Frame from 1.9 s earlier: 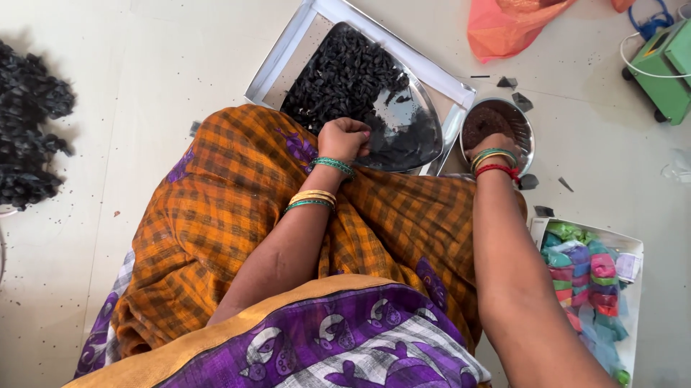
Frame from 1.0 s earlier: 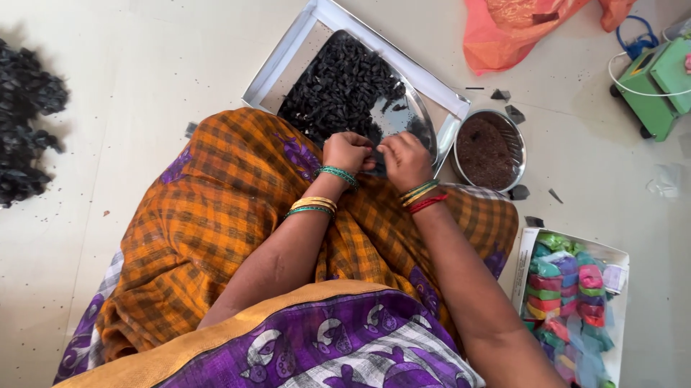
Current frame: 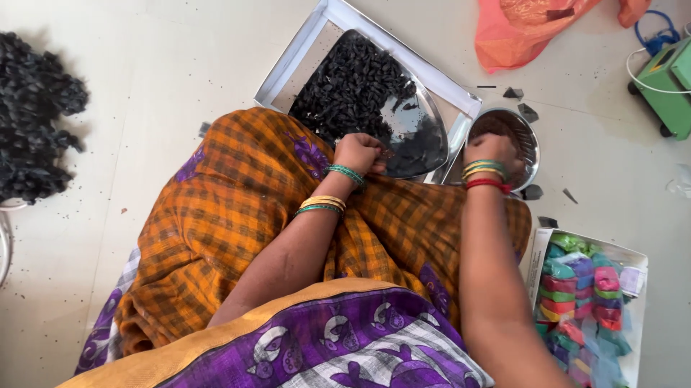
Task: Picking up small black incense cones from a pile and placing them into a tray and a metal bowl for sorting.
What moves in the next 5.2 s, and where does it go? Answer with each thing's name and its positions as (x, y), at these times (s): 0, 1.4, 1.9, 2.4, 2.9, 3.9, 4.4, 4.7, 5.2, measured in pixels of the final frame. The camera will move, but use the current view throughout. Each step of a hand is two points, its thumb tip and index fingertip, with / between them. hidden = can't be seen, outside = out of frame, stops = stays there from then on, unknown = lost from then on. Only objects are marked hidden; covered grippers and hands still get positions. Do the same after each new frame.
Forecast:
small black fabric piece: (388, 156) (394, 156) (397, 152) (396, 149) (392, 142) (394, 142) (391, 151) (391, 152) (397, 144)
left hand: (378, 147)/(383, 147) (382, 149)/(386, 150) (385, 151)/(384, 146) (378, 141)/(383, 135) (387, 141)/(386, 137) (388, 141)/(388, 132) (387, 150)/(388, 145) (387, 156)/(388, 148) (395, 149)/(406, 140)
right hand: (471, 147)/(472, 144) (401, 147)/(402, 136) (407, 143)/(407, 140) (409, 155)/(401, 141) (395, 147)/(396, 143) (392, 155)/(394, 150) (394, 152)/(398, 149) (392, 152)/(395, 151) (399, 143)/(403, 139)

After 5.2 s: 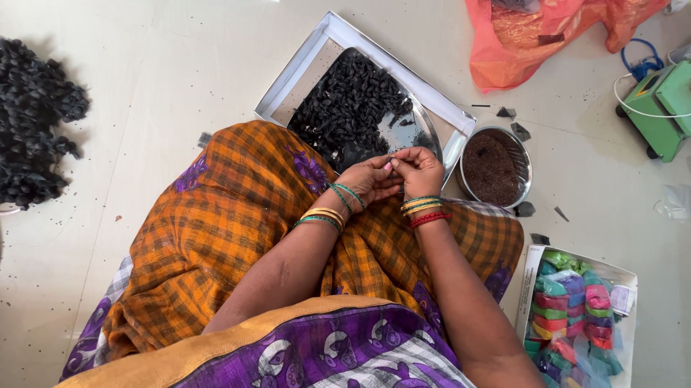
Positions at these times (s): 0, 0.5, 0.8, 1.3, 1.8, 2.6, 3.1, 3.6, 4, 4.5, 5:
small black fabric piece: (392, 161) (391, 154) (381, 150) (383, 165) (392, 161) (386, 170) (382, 180) hidden hidden hidden hidden
small black fabric piece: hidden hidden hidden hidden hidden hidden hidden hidden hidden (379, 171) (386, 153)
left hand: (390, 166)/(401, 157) (386, 158)/(389, 156) (377, 150)/(383, 149) (382, 168)/(384, 172) (385, 160)/(389, 162) (385, 170)/(384, 178) (381, 186)/(376, 187) (354, 126)/(331, 110) (358, 141)/(358, 138) (372, 183)/(361, 182) (381, 156)/(376, 146)
right hand: (394, 160)/(398, 156) (395, 156)/(402, 153) (387, 165)/(387, 157) (388, 170)/(385, 159) (397, 156)/(392, 167) (394, 170)/(389, 165) (385, 174)/(386, 188) (386, 172)/(394, 158) (402, 157)/(406, 152) (394, 176)/(392, 172) (399, 158)/(399, 150)

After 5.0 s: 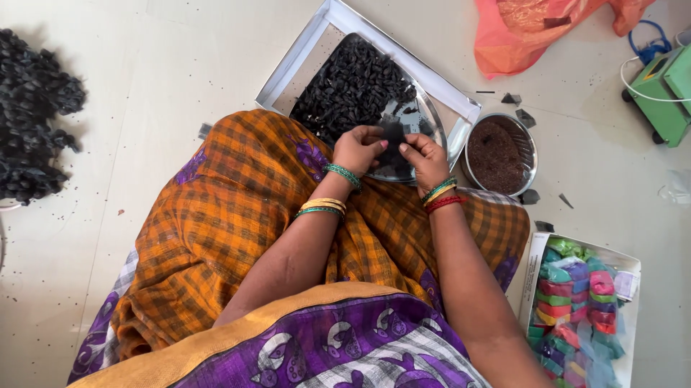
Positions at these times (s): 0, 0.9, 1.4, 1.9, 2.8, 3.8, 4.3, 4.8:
small black fabric piece: (391, 141) (390, 141) (383, 139) (388, 146) (389, 164) (394, 155) stops
left hand: (386, 144)/(381, 134) (385, 131)/(373, 142) (372, 132)/(371, 134) (376, 141)/(376, 142) (382, 154)/(384, 153) stops
right hand: (404, 146)/(404, 137) (396, 147)/(401, 139) (458, 153)/(467, 144) (469, 173)/(492, 167) (396, 156)/(396, 153) (474, 169)/(482, 167) (417, 145)/(419, 145) (415, 158)/(406, 130)

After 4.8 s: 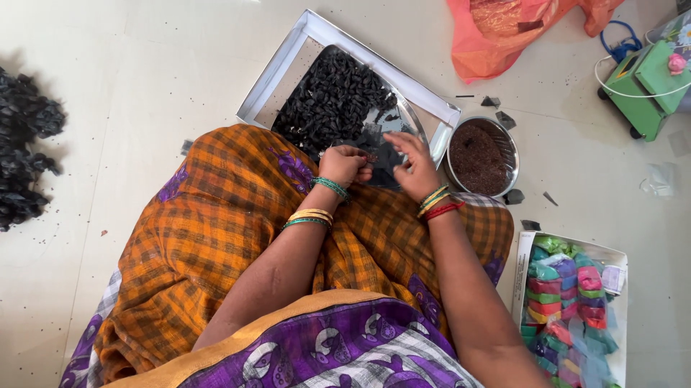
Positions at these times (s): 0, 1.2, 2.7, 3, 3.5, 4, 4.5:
left hand: (363, 157)/(367, 155) (372, 164)/(370, 158) (372, 165)/(372, 161) (375, 162)/(374, 151) (375, 153)/(380, 152) (374, 153)/(375, 159) (375, 167)/(371, 169)
right hand: (398, 162)/(387, 136) (381, 164)/(379, 159) (378, 173)/(381, 169) (384, 160)/(389, 158) (383, 156)/(383, 146) (388, 162)/(388, 139) (381, 170)/(378, 166)

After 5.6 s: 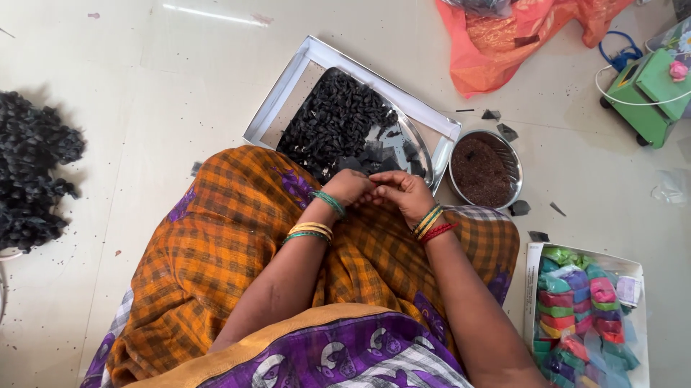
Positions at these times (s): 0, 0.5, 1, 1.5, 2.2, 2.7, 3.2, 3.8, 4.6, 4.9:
small black fabric piece: hidden hidden hidden hidden (376, 166) (380, 160) (375, 172) (380, 178) (381, 183) (385, 187)
left hand: (375, 185)/(374, 191) (381, 190)/(378, 199) (384, 190)/(381, 188) (372, 191)/(369, 195) (360, 162)/(352, 153) (380, 169)/(367, 151) (362, 163)/(362, 162) (369, 173)/(371, 168) (374, 184)/(377, 180) (375, 187)/(377, 180)
right hand: (381, 187)/(376, 175) (380, 182)/(380, 188) (385, 172)/(381, 195) (378, 185)/(375, 191) (389, 161)/(398, 161) (394, 159)/(397, 149) (461, 184)/(480, 179) (432, 164)/(436, 161) (386, 171)/(380, 158) (388, 173)/(384, 169)

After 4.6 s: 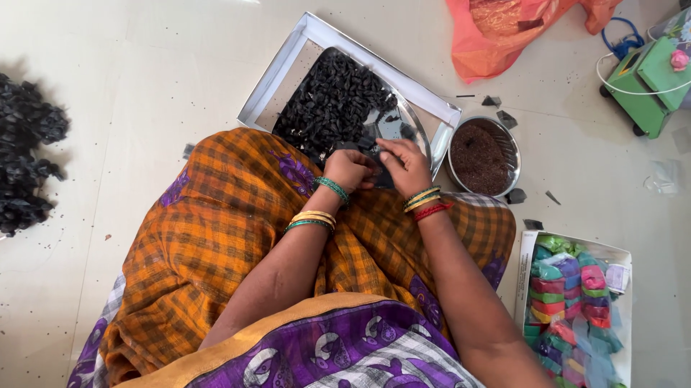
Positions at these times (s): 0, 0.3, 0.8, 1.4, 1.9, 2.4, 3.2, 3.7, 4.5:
small black fabric piece: (379, 167) (383, 171) (382, 166) (377, 155) (376, 155) (378, 160) (384, 158) (371, 149) (373, 163)
left hand: (371, 168)/(375, 164) (373, 171)/(374, 163) (373, 171)/(372, 165) (363, 153)/(367, 147) (372, 153)/(370, 149) (373, 160)/(375, 155) (381, 158)/(387, 159) (364, 148)/(370, 149) (371, 166)/(367, 164)
right hand: (384, 155)/(379, 141) (386, 157)/(382, 153) (389, 152)/(390, 150) (394, 159)/(386, 152) (382, 158)/(381, 154) (381, 164)/(377, 154) (390, 158)/(387, 155) (378, 168)/(371, 149) (378, 173)/(373, 159)

